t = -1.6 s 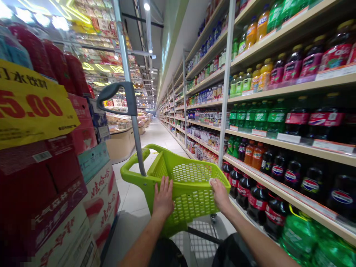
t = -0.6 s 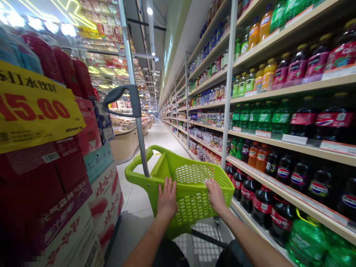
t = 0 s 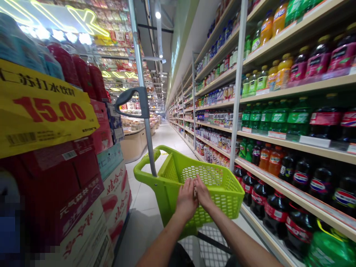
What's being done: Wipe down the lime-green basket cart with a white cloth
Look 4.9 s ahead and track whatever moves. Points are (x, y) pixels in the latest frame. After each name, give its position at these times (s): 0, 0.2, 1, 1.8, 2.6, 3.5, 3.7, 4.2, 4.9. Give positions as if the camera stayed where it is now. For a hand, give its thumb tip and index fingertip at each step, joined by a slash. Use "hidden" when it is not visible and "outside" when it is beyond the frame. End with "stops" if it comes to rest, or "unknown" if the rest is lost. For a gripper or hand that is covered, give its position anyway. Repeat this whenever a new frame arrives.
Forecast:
white cloth: (195, 190) hidden hidden hidden (179, 186) (189, 190) (191, 191) (215, 189) (223, 185)
left hand: (194, 198)/(193, 181) (195, 190)/(196, 182) (172, 183)/(177, 177) (183, 186)/(186, 182) (176, 185)/(180, 179) (191, 190)/(195, 184) (190, 197)/(190, 180) (182, 199)/(182, 181) (181, 198)/(182, 181)
right hand: (198, 183)/(195, 175) (198, 182)/(197, 174) (208, 198)/(205, 186) (212, 202)/(207, 187) (215, 204)/(208, 187) (213, 203)/(207, 186) (194, 203)/(191, 183) (222, 194)/(215, 183) (224, 189)/(217, 182)

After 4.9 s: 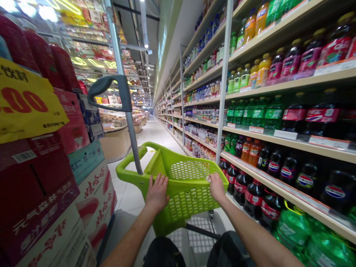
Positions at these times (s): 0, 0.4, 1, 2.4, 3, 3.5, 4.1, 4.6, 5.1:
white cloth: (209, 179) (214, 179) (221, 180) (171, 178) (156, 186) (141, 202) (156, 204) (156, 203) (150, 204)
left hand: (168, 195)/(168, 179) (166, 194)/(168, 179) (167, 194)/(168, 179) (162, 191)/(166, 178) (132, 195)/(132, 176) (142, 203)/(155, 194) (133, 211)/(135, 201) (132, 219)/(137, 203) (132, 220)/(136, 199)
right hand: (210, 183)/(203, 176) (211, 186)/(203, 179) (223, 189)/(216, 178) (180, 187)/(172, 177) (155, 201)/(144, 198) (146, 220)/(138, 203) (154, 218)/(146, 216) (151, 218)/(143, 214) (152, 216)/(144, 211)

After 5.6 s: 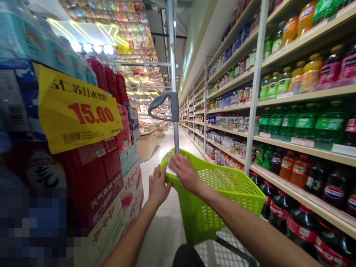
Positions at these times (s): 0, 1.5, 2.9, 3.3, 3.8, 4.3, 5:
lime-green basket cart: (210, 194) (218, 190) (217, 187) (215, 190) (221, 191) (218, 191) (216, 195)
white cloth: (171, 165) hidden (233, 177) (235, 178) (233, 175) (230, 172) (216, 171)
left hand: (168, 184)/(166, 171) (187, 190)/(191, 177) (218, 193)/(215, 178) (223, 190)/(222, 176) (214, 197)/(219, 176) (211, 187)/(214, 172) (210, 176)/(214, 172)
right hand: (178, 172)/(170, 165) (203, 172)/(193, 168) (242, 187)/(230, 179) (245, 188)/(232, 176) (249, 184)/(238, 170) (232, 178)/(227, 166) (241, 186)/(237, 173)

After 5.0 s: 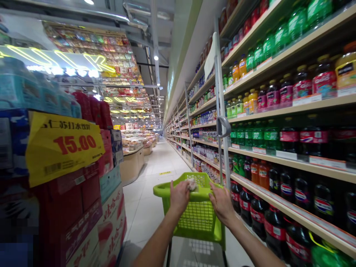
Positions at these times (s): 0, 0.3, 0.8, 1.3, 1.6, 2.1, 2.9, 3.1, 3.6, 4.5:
white cloth: (191, 184) (199, 187) (202, 188) (204, 188) (191, 188) (179, 186) (183, 186) (186, 186) (188, 185) (182, 188)
left hand: (187, 189)/(190, 185) (193, 193)/(198, 188) (197, 194)/(202, 187) (205, 198)/(205, 190) (193, 192)/(193, 191) (181, 192)/(183, 185) (182, 194)/(186, 187) (181, 192)/(186, 186) (187, 192)/(189, 187) (181, 196)/(184, 189)
right hand: (211, 194)/(208, 183) (206, 193)/(204, 192) (209, 196)/(205, 193) (210, 196)/(208, 183) (211, 196)/(209, 182) (212, 196)/(209, 184) (214, 196)/(211, 186) (216, 195)/(212, 189) (215, 191)/(214, 194) (217, 193)/(214, 193)

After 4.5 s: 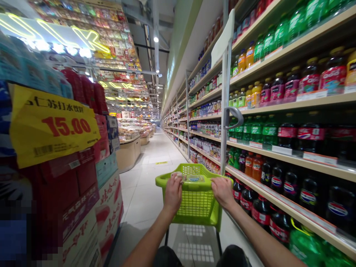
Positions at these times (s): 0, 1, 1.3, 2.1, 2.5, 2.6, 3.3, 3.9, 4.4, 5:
white cloth: (179, 177) (190, 181) (199, 181) (220, 177) (212, 181) (222, 175) (218, 167) (217, 175) (215, 171) (205, 171)
left hand: (178, 184)/(181, 178) (190, 191)/(189, 175) (180, 193)/(181, 176) (182, 193)/(182, 177) (181, 194)/(183, 177) (183, 195)/(184, 177) (185, 197)/(185, 177) stops
right hand: (213, 182)/(210, 182) (189, 182)/(188, 172) (204, 187)/(198, 177) (221, 179)/(217, 173) (213, 184)/(211, 177) (220, 181)/(218, 174) (222, 172)/(219, 165) (216, 183)/(213, 176) (217, 179)/(213, 173) (209, 178)/(205, 171)

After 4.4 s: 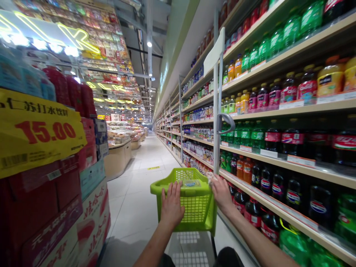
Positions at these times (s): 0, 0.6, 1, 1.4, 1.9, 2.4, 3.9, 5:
white cloth: (210, 177) (200, 177) (197, 177) (203, 176) (200, 179) (197, 178) (183, 182) (190, 186)
left hand: (181, 207)/(181, 184) (181, 207)/(181, 183) (181, 207)/(180, 182) (178, 206)/(179, 183) (181, 205)/(180, 182) (181, 203)/(180, 181) (176, 191)/(176, 179) (186, 192)/(190, 181)
right hand: (213, 185)/(209, 179) (205, 184)/(200, 178) (202, 185)/(196, 178) (204, 183)/(199, 177) (205, 189)/(199, 181) (202, 188)/(195, 180) (187, 191)/(184, 180) (205, 196)/(202, 182)

